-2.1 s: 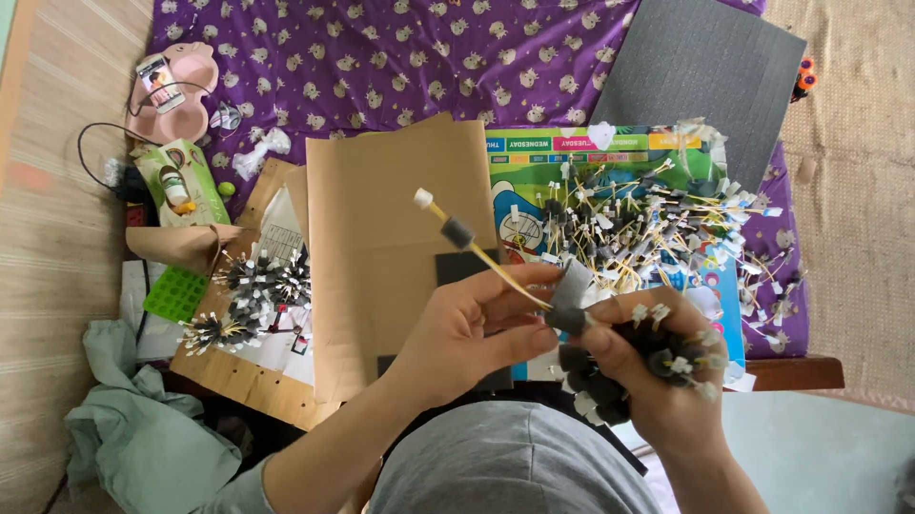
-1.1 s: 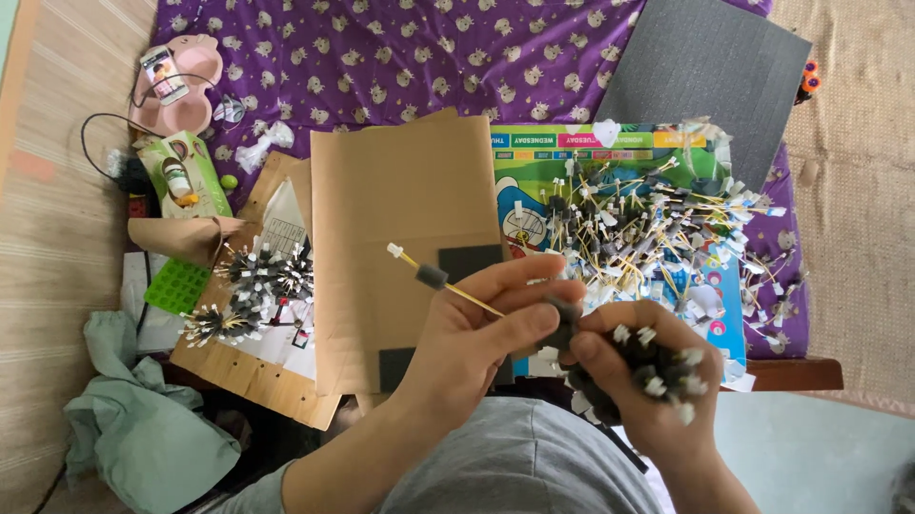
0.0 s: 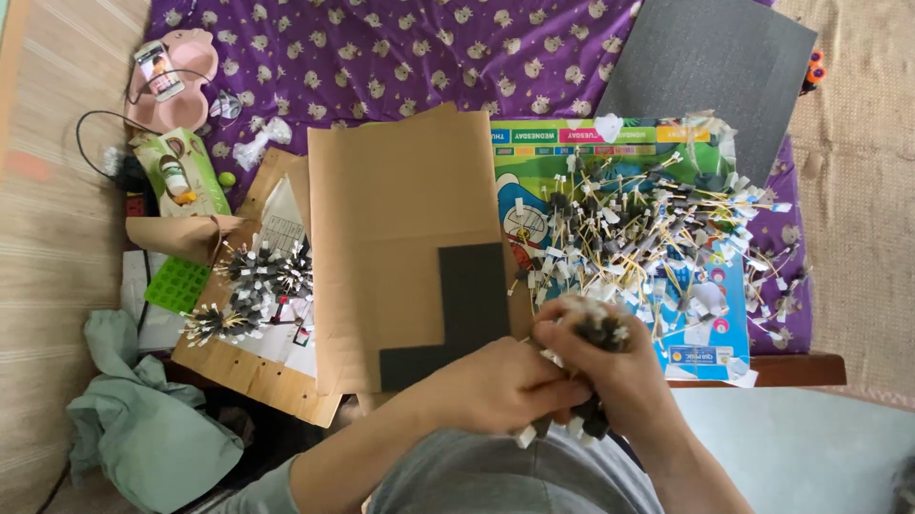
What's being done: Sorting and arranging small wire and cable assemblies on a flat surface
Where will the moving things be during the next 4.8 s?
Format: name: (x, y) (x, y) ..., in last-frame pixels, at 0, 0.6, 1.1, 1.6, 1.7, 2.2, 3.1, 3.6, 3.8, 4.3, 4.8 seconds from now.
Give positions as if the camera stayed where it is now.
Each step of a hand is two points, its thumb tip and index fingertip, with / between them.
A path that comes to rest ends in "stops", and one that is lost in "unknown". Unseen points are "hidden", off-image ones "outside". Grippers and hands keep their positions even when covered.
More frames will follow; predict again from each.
bundle of foam-wrapped wire assemblies: (579, 371) (500, 346) (501, 337) (531, 326) (545, 273) (540, 214) (594, 331) (601, 333) (603, 333) (604, 344) (619, 351)
dark foam strip: hidden hidden hidden (397, 204) (382, 225) (412, 240) (468, 307) (528, 293) (539, 286) (532, 292) (525, 299)
yellow wire assembly with white connectors: hidden hidden hidden hidden hidden hidden (507, 276) (507, 234) (506, 234) (500, 237) (485, 341)
left hand: (579, 386)/(555, 420) (490, 261)/(492, 250) (492, 270)/(496, 252) (392, 199)/(394, 189) (392, 201)/(392, 182) (429, 227)/(431, 208) (504, 281)/(512, 263) (539, 285)/(526, 252) (545, 288)/(531, 252) (549, 289)/(526, 298) (513, 280)/(534, 267)
right hand: (542, 330)/(543, 323) (509, 355)/(487, 312) (506, 348)/(489, 312) (502, 311)/(494, 295) (513, 255)/(514, 252) (508, 199)/(525, 207) (561, 294)/(551, 278) (555, 300)/(576, 297) (557, 300)/(578, 297) (557, 316)/(568, 304) (577, 318)/(572, 316)

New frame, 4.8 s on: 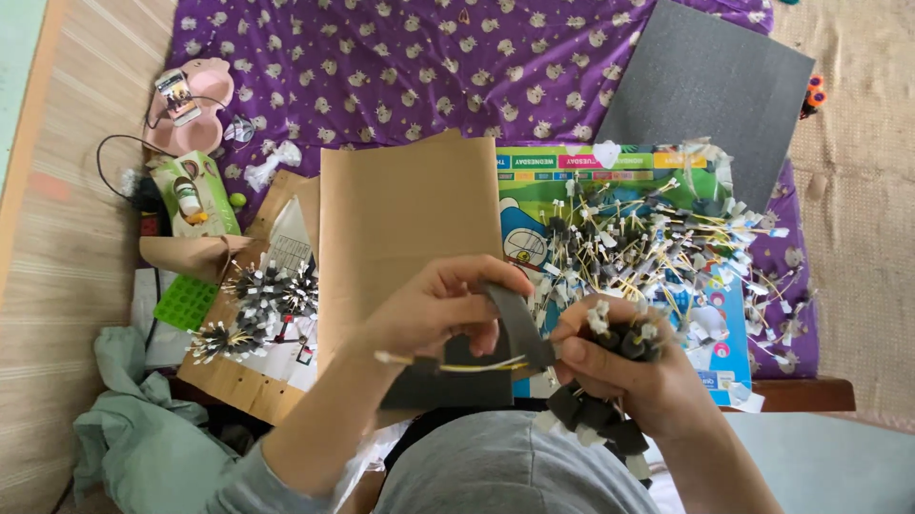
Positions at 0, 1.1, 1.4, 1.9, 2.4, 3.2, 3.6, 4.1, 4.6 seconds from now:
bundle of foam-wrapped wire assemblies: (608, 378) (635, 350) (626, 359) (623, 372) (612, 370) (577, 363) (502, 379) (518, 366) (731, 276)
dark foam strip: (518, 326) (562, 316) (562, 305) (555, 309) (548, 326) hidden hidden hidden hidden
yellow wire assembly with white connectors: (479, 367) (520, 278) (508, 267) (494, 288) (475, 321) hidden hidden hidden hidden
dark foam strip: hidden hidden hidden hidden hidden hidden hidden (373, 218) (413, 265)
left hand: (506, 308)/(527, 295) (543, 349)/(566, 349) (538, 331)/(564, 331) (547, 352)/(561, 282) (548, 355)/(558, 300) (506, 336)/(514, 329) (504, 303)/(502, 287) (337, 202)/(361, 196) (424, 256)/(428, 234)
right hand: (567, 345)/(562, 343) (598, 302)/(618, 306) (598, 308)/(612, 309) (583, 337)/(595, 331) (580, 319)/(577, 325) (544, 341)/(539, 329) (515, 385)/(488, 349) (529, 379)/(509, 340) (712, 277)/(721, 291)

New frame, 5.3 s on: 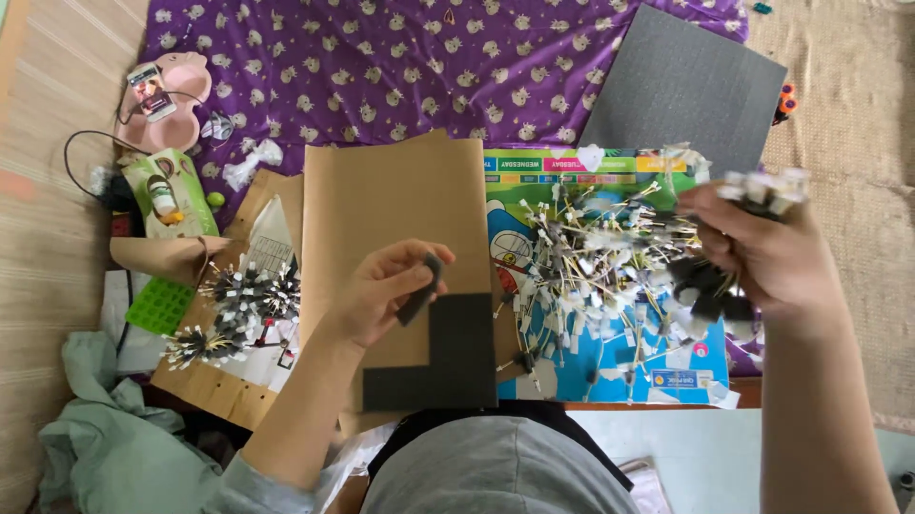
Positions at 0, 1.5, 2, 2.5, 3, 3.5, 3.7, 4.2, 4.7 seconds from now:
bundle of foam-wrapped wire assemblies: (732, 243) (691, 302) (689, 319) (653, 313) (664, 318) (622, 333) (566, 335) (544, 314) (542, 328)
dark foam strip: (419, 291) (548, 322) (537, 309) (528, 304) (459, 269) (421, 257) (419, 260) (421, 262) (511, 272)
yellow wire assembly with white connectors: hidden (611, 271) (605, 285) (592, 272) (615, 254) (571, 243) (520, 225) (504, 220) hidden
left hand: (433, 272)/(435, 267) (579, 309)/(576, 307) (566, 291)/(567, 291) (548, 285)/(551, 279) (447, 226)/(460, 231) (434, 240)/(421, 224) (440, 237)/(435, 225) (432, 227)/(440, 222) (520, 268)/(515, 264)
right hand: (695, 202)/(687, 213) (637, 279)/(629, 254) (640, 287)/(626, 274) (633, 262)/(618, 253) (656, 259)/(641, 247) (598, 282)/(590, 264) (554, 266)/(547, 257) (530, 245)/(526, 244) (549, 236)/(530, 250)

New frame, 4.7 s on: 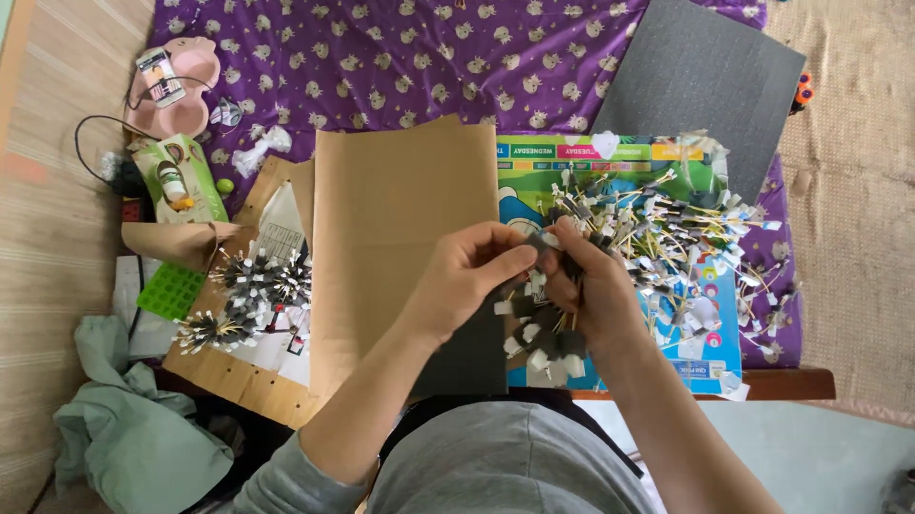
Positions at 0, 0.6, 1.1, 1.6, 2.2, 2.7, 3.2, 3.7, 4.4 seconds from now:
bundle of foam-wrapped wire assemblies: (555, 314) (561, 310) (569, 312) (597, 324) (645, 333) (629, 374) (636, 340) (632, 355) (618, 358)
dark foam strip: (526, 257) (531, 248) (528, 232) (540, 258) (573, 269) (548, 285) (552, 312) (579, 276) (561, 293)
yellow wire assembly with white connectors: hidden hidden hidden (508, 250) (510, 274) (517, 362) (525, 314) (534, 265) (482, 309)
left hand: (536, 253)/(531, 249) (546, 248)/(540, 250) (538, 235)/(529, 244) (535, 286)/(538, 271) (546, 292)/(539, 284) (534, 249)/(547, 195) (559, 329)/(585, 294) (553, 315)/(579, 299) (560, 327)/(570, 265)
right hand: (563, 222)/(544, 237) (570, 229)/(547, 238) (542, 246)/(536, 241) (590, 247)/(572, 241) (631, 265)/(611, 254) (581, 325)/(575, 326) (604, 278)/(618, 293) (611, 297)/(612, 301) (596, 292)/(590, 308)

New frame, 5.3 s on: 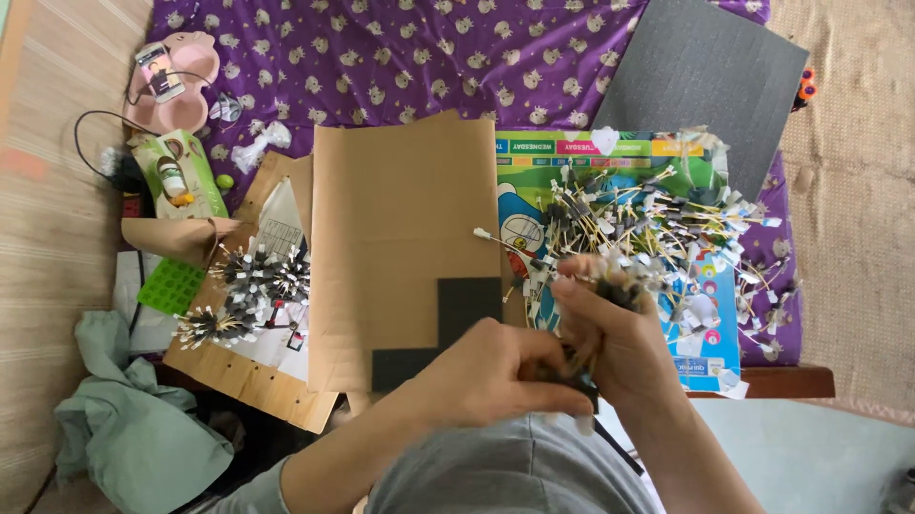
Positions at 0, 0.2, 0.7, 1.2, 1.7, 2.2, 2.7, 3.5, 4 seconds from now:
bundle of foam-wrapped wire assemblies: (593, 343) (622, 320) (566, 328) (541, 349) (527, 348) (527, 346) (552, 341) (557, 347) (581, 335)
yellow wire assembly with white connectors: (515, 251) (515, 252) (500, 236) (515, 274) (509, 271) (514, 268) (496, 247) stops
dark foam strip: hidden hidden hidden hidden (475, 285) (448, 287) (481, 314) (528, 275) (532, 278)
left hand: (574, 394)/(556, 369) (498, 257)/(505, 251) (516, 250)/(523, 255) (495, 300)/(496, 283) (490, 271)/(481, 278) (459, 279)/(464, 266) (491, 312)/(505, 280) (532, 282)/(501, 269) (536, 303)/(514, 281)
right hand: (563, 282)/(561, 265) (595, 267)/(586, 258) (536, 276)/(528, 281) (516, 305)/(514, 306) (509, 299)/(499, 306) (515, 296)/(506, 298) (536, 282)/(522, 276) (560, 265)/(534, 276) (568, 273)/(550, 264)

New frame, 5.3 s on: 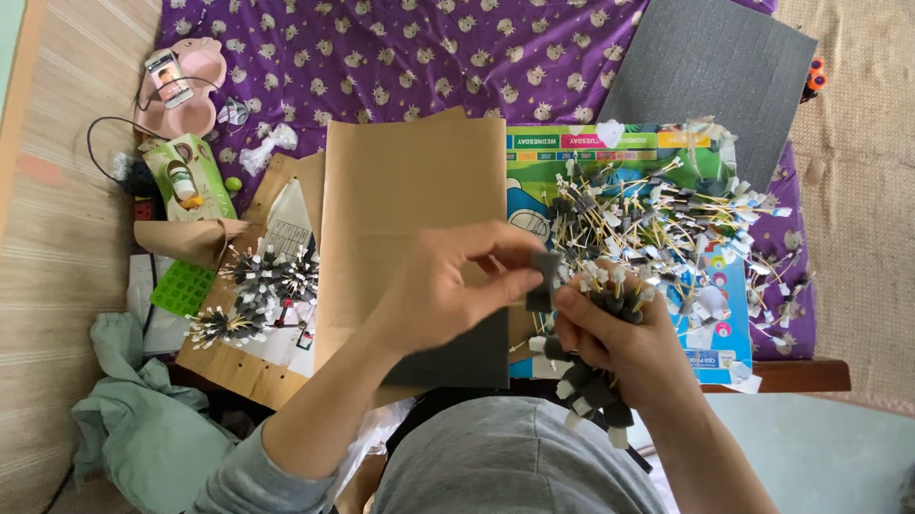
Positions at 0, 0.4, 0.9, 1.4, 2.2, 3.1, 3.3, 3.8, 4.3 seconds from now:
bundle of foam-wrapped wire assemblies: (600, 347) (604, 342) (597, 348) (595, 349) (586, 341) (547, 324) (548, 327) (596, 334) (509, 370)
yellow wire assembly with white connectors: hidden (495, 265) (477, 279) (466, 297) hidden hidden hidden hidden hidden
dark foam strip: (542, 281) (552, 297) (540, 281) (535, 290) hidden hidden hidden hidden hidden
left hand: (535, 282)/(551, 246) (528, 310)/(553, 305) (534, 322)/(536, 237) (539, 321)/(536, 253) (569, 350)/(535, 378) (537, 299)/(537, 304) (540, 297)/(541, 313) (500, 282)/(511, 269) (501, 316)/(497, 294)
right hand: (560, 291)/(563, 311) (590, 264)/(583, 286) (567, 293)/(561, 296) (569, 279)/(559, 299) (570, 274)/(551, 292) (554, 293)/(535, 245) (534, 304)/(521, 255) (559, 317)/(548, 303) (530, 376)/(494, 353)

